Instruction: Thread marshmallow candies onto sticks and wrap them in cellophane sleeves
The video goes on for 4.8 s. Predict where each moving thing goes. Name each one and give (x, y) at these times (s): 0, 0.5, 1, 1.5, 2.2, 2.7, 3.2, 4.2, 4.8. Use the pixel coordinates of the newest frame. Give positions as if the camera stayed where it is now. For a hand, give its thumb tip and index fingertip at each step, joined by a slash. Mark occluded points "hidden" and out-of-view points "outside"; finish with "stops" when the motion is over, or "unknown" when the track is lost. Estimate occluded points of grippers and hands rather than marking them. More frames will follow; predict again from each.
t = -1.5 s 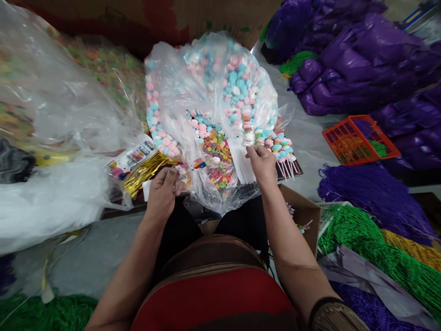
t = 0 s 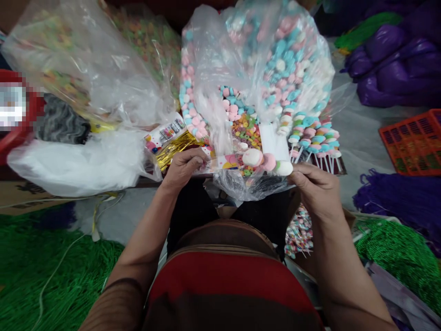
marshmallow candy skewer: (268, 163) (268, 168) (277, 166) (266, 170) (261, 171) (262, 168) (287, 128) (264, 143) (263, 174)
printed cellophane sleeve: (217, 165) (218, 171) (220, 169) (221, 166) (218, 167) (217, 164) (232, 166) (233, 172) (216, 162)
left hand: (201, 159)/(204, 162) (204, 166)/(206, 170) (206, 163)/(207, 168) (206, 161)/(207, 166) (207, 157)/(209, 161) (204, 155)/(207, 158) (216, 161)/(217, 164) (225, 164)/(222, 171) (206, 156)/(204, 164)
right hand: (287, 173)/(283, 172) (286, 174)/(282, 171) (289, 174)/(286, 170) (283, 175)/(280, 173) (283, 176)/(280, 175) (287, 177)/(284, 183) (253, 159)/(255, 156) (241, 163)/(238, 167) (275, 193)/(267, 183)

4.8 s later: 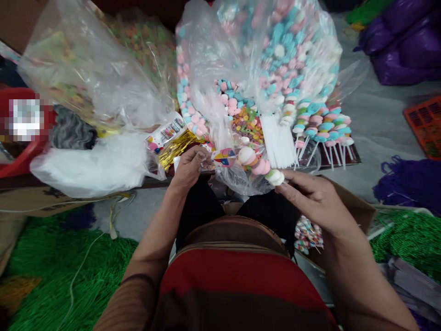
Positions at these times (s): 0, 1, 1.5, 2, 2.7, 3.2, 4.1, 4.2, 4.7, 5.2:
marshmallow candy skewer: (260, 166) (260, 165) (260, 170) (261, 166) (259, 167) (252, 172) (247, 156) (242, 157) (251, 164) (255, 184)
printed cellophane sleeve: (216, 158) (221, 160) (223, 165) (222, 166) (222, 164) (223, 167) (217, 130) (214, 135) (225, 134) (231, 141)
left hand: (204, 153)/(204, 161) (205, 155)/(210, 160) (213, 159)/(212, 163) (211, 162)/(212, 163) (211, 160)/(212, 160) (216, 162)/(216, 163) (214, 146)/(234, 124) (234, 141)/(237, 132) (269, 158)/(259, 154) unknown
right hand: (277, 186)/(268, 176) (289, 175)/(285, 174) (291, 174)/(287, 173) (290, 173)/(287, 172) (287, 175)/(285, 175) (281, 182)/(277, 181) (265, 176)/(256, 180) (262, 177)/(254, 180) (263, 192)/(253, 186) (273, 230)/(253, 219)

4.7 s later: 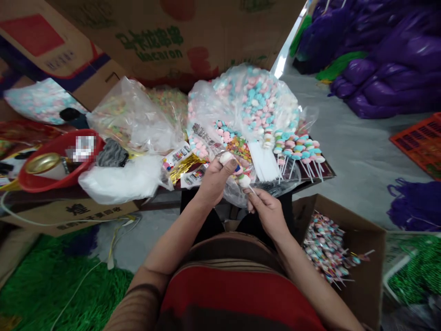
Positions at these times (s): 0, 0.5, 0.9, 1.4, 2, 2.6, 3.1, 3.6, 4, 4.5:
marshmallow candy skewer: (236, 170) (237, 182) (238, 184) (235, 174) (233, 159) (226, 161) (227, 155) (228, 156) (220, 161) (222, 163)
printed cellophane sleeve: (216, 150) (218, 152) (226, 163) (223, 155) (230, 151) (220, 153) (222, 151) (225, 149) (218, 158) (221, 162)
left hand: (239, 159)/(239, 162) (230, 170)/(237, 149) (257, 182)/(245, 181) (230, 184)/(236, 157) (242, 166)/(244, 176) (238, 173)/(232, 183) (232, 153)/(231, 163) (237, 165)/(237, 162) (205, 139)/(209, 132) (206, 140)/(212, 142)
right hand: (248, 193)/(242, 192) (252, 216)/(241, 214) (248, 211)/(237, 206) (245, 198)/(238, 199) (239, 180)/(238, 194) (237, 176)/(232, 171) (237, 178)/(232, 175) (236, 172)/(234, 179) (234, 178)/(233, 184) (239, 179)/(236, 178)

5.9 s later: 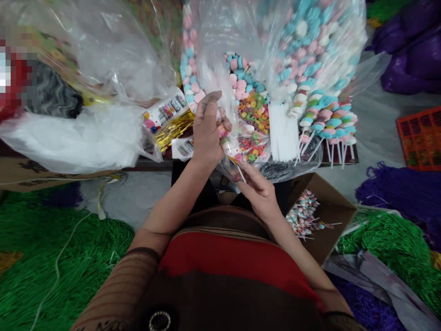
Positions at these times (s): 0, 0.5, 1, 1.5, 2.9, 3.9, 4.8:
marshmallow candy skewer: (224, 136) (230, 141) (230, 142) (227, 141) (232, 135) (229, 111) (261, 135)
printed cellophane sleeve: (223, 133) (231, 137) (231, 140) (226, 139) (231, 134) (229, 111) (261, 135)
left hand: (214, 93)/(217, 96) (228, 105)/(239, 101) (229, 118)/(231, 112) (215, 102)/(225, 93) (230, 106)/(238, 112) (250, 143)/(239, 163) (251, 155)/(249, 161)
right hand: (237, 183)/(235, 161) (236, 183)/(230, 166) (242, 170)/(232, 165) (238, 169)/(235, 171) (241, 169)/(231, 174) (278, 146)/(261, 146) (259, 127)/(251, 112)

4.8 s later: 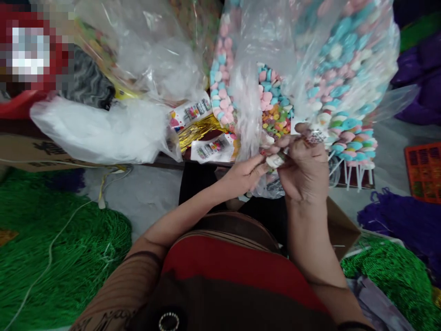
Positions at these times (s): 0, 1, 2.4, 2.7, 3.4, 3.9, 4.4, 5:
marshmallow candy skewer: (293, 150) (186, 96) (220, 112) (227, 114) (241, 114) (262, 122) (257, 116) (248, 118)
printed cellophane sleeve: (293, 150) (186, 93) (221, 109) (228, 110) (242, 111) (263, 120) (258, 114) (249, 117)
gold twist tie: hidden hidden (214, 130) (221, 133) (231, 138) (243, 147) (243, 142) (241, 141)
left hand: (277, 167)/(272, 173) (182, 119)/(188, 134) (216, 133)/(214, 142) (217, 134)/(219, 143) (230, 130)/(224, 142) (244, 135)/(242, 153) (240, 128)/(244, 150) (239, 135)/(236, 144)
right hand: (299, 142)/(286, 126) (216, 122)/(213, 125) (220, 137)/(220, 142) (225, 137)/(224, 138) (234, 137)/(235, 144) (248, 143)/(234, 142) (247, 138)/(246, 149) (242, 140)/(239, 146)

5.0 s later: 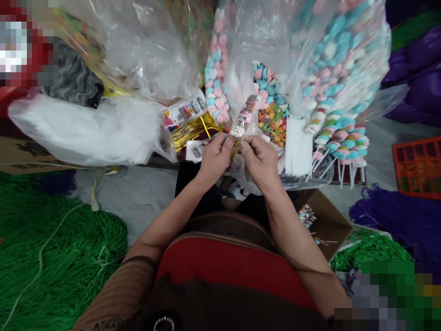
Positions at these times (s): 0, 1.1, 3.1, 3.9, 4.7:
marshmallow candy skewer: (244, 118) hidden (309, 196) hidden hidden
printed cellophane sleeve: (245, 116) hidden (310, 197) hidden hidden
left hand: (235, 135)/(232, 144) (261, 175)/(278, 178) unknown
right hand: (238, 140)/(234, 146) (241, 152)/(241, 149) (328, 201)/(314, 201) (348, 188)/(353, 176) (274, 182)/(265, 178)

